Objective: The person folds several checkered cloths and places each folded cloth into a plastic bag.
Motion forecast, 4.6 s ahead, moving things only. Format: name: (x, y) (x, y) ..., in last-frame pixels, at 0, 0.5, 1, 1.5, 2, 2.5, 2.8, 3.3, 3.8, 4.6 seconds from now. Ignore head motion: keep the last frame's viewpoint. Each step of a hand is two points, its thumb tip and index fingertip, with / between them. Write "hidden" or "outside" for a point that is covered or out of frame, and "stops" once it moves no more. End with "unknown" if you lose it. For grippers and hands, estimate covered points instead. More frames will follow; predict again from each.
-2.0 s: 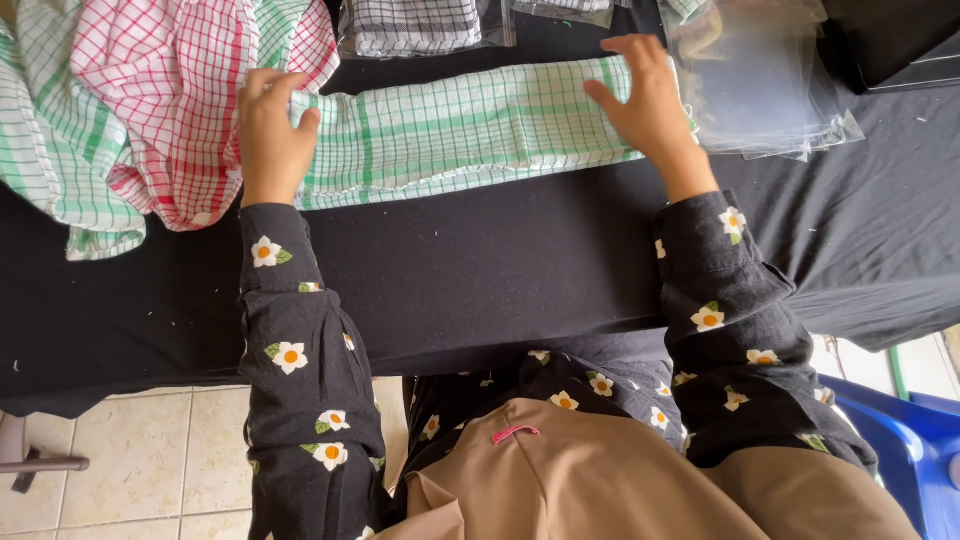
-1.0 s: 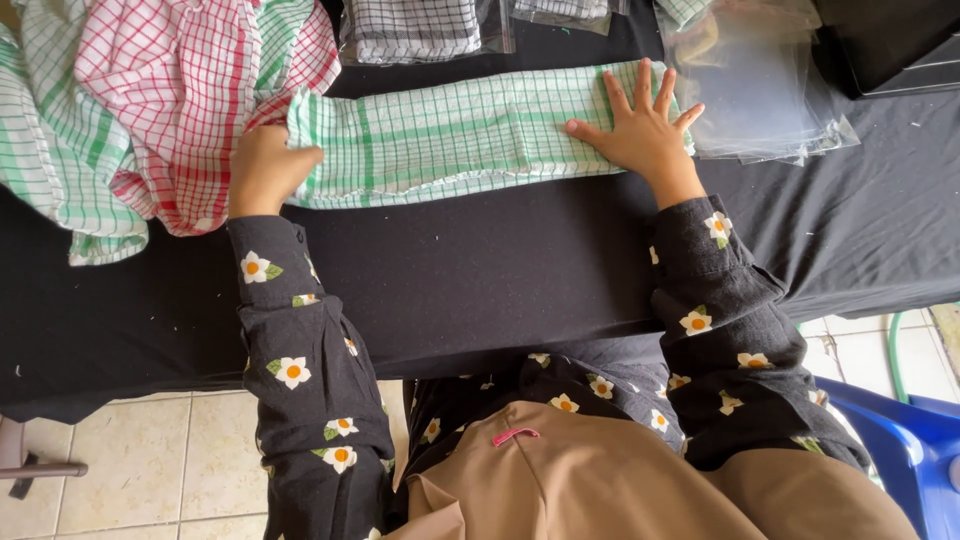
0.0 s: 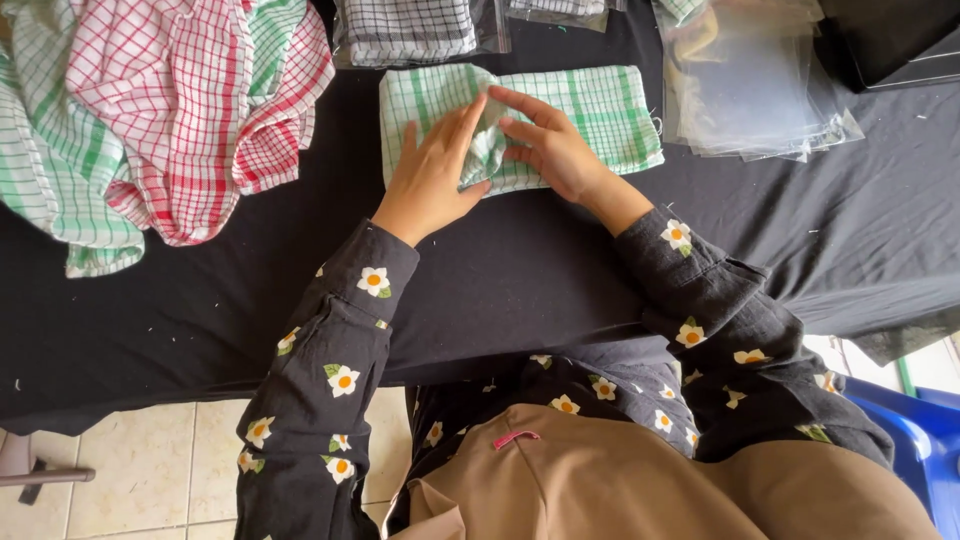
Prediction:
green and white checkered cloth: (518, 129) (516, 131) (514, 130) (507, 130) (514, 130) (530, 122) (535, 124) (535, 128) (545, 160) (568, 177)
clear plastic bag: hidden hidden hidden hidden hidden hidden hidden (732, 82) (732, 79) (612, 45)
left hand: (490, 184)/(486, 105) (498, 189)/(485, 166) (466, 174)/(430, 102) (386, 126)/(376, 80) (523, 218)/(523, 127) (506, 194)/(536, 163) (522, 203)/(532, 162) (475, 197)/(511, 173) (555, 242)/(562, 219) (461, 123)/(489, 99)
right hand: (501, 122)/(485, 97) (493, 148)/(489, 106) (496, 149)/(498, 97) (447, 218)/(438, 137) (528, 93)/(488, 107) (581, 106)/(559, 96) (598, 112)/(590, 70) (731, 83)/(737, 73) (757, 65)/(753, 64) (668, 28)/(650, 36)

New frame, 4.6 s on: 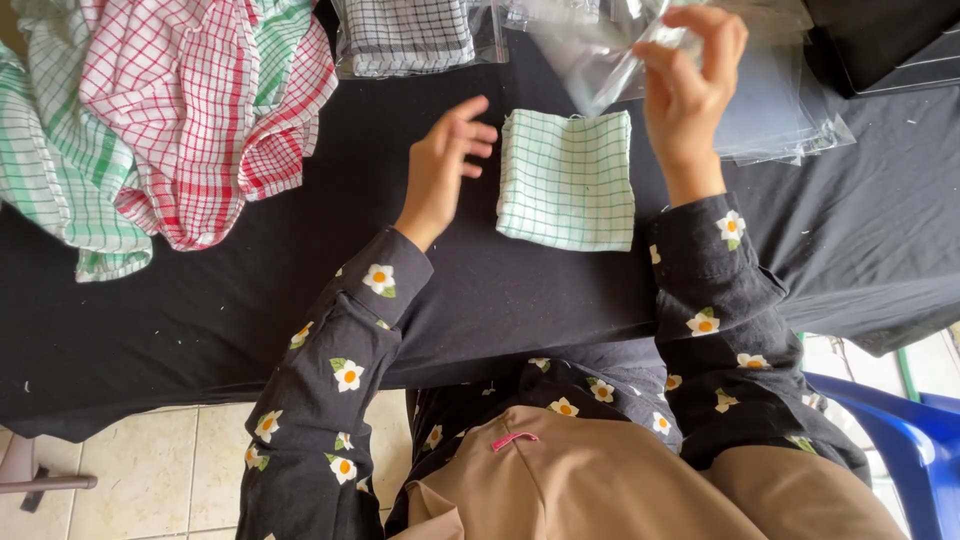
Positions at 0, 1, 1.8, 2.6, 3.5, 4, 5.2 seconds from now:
green and white checkered cloth: (566, 180) (565, 183) (545, 134) (559, 128) (486, 180) (519, 151) (554, 154)
clear plastic bag: (607, 52) (393, 82) (364, 113) (370, 113) (409, 110) (414, 126) (409, 156)
left hand: (461, 128)/(489, 105) (414, 106)/(401, 105) (391, 100)/(384, 111) (396, 100)/(384, 117) (405, 107)/(396, 117) (390, 106)/(368, 102) (562, 226)/(573, 177)
right hand: (662, 35)/(644, 43) (572, 117)/(542, 128) (574, 90)/(576, 69) (517, 149)/(568, 121) (512, 191)/(494, 178) (530, 125)/(516, 136) (615, 59)/(577, 104)

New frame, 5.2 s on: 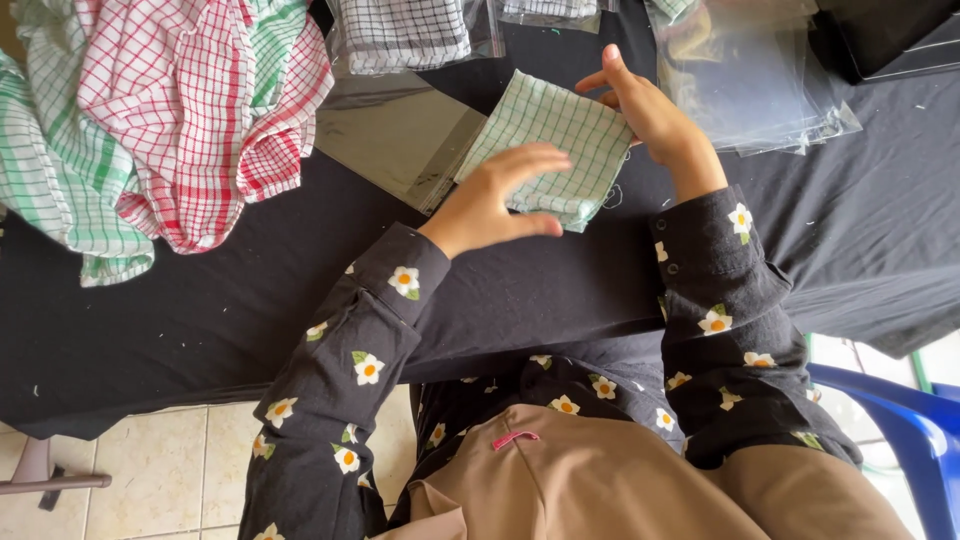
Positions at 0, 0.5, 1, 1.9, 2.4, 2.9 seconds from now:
green and white checkered cloth: (549, 147) (472, 114) (507, 130) (463, 117) (519, 130) (534, 126)
left hand: (558, 219)/(569, 169) (344, 76)/(363, 53) (485, 191)/(480, 124) (254, 103)/(259, 107) (398, 99)/(395, 52) (512, 145)/(511, 100)
right hand: (609, 48)/(573, 96) (587, 116)/(581, 107) (602, 124)/(643, 51) (650, 113)/(648, 63) (642, 106)/(644, 40) (635, 92)/(639, 31)

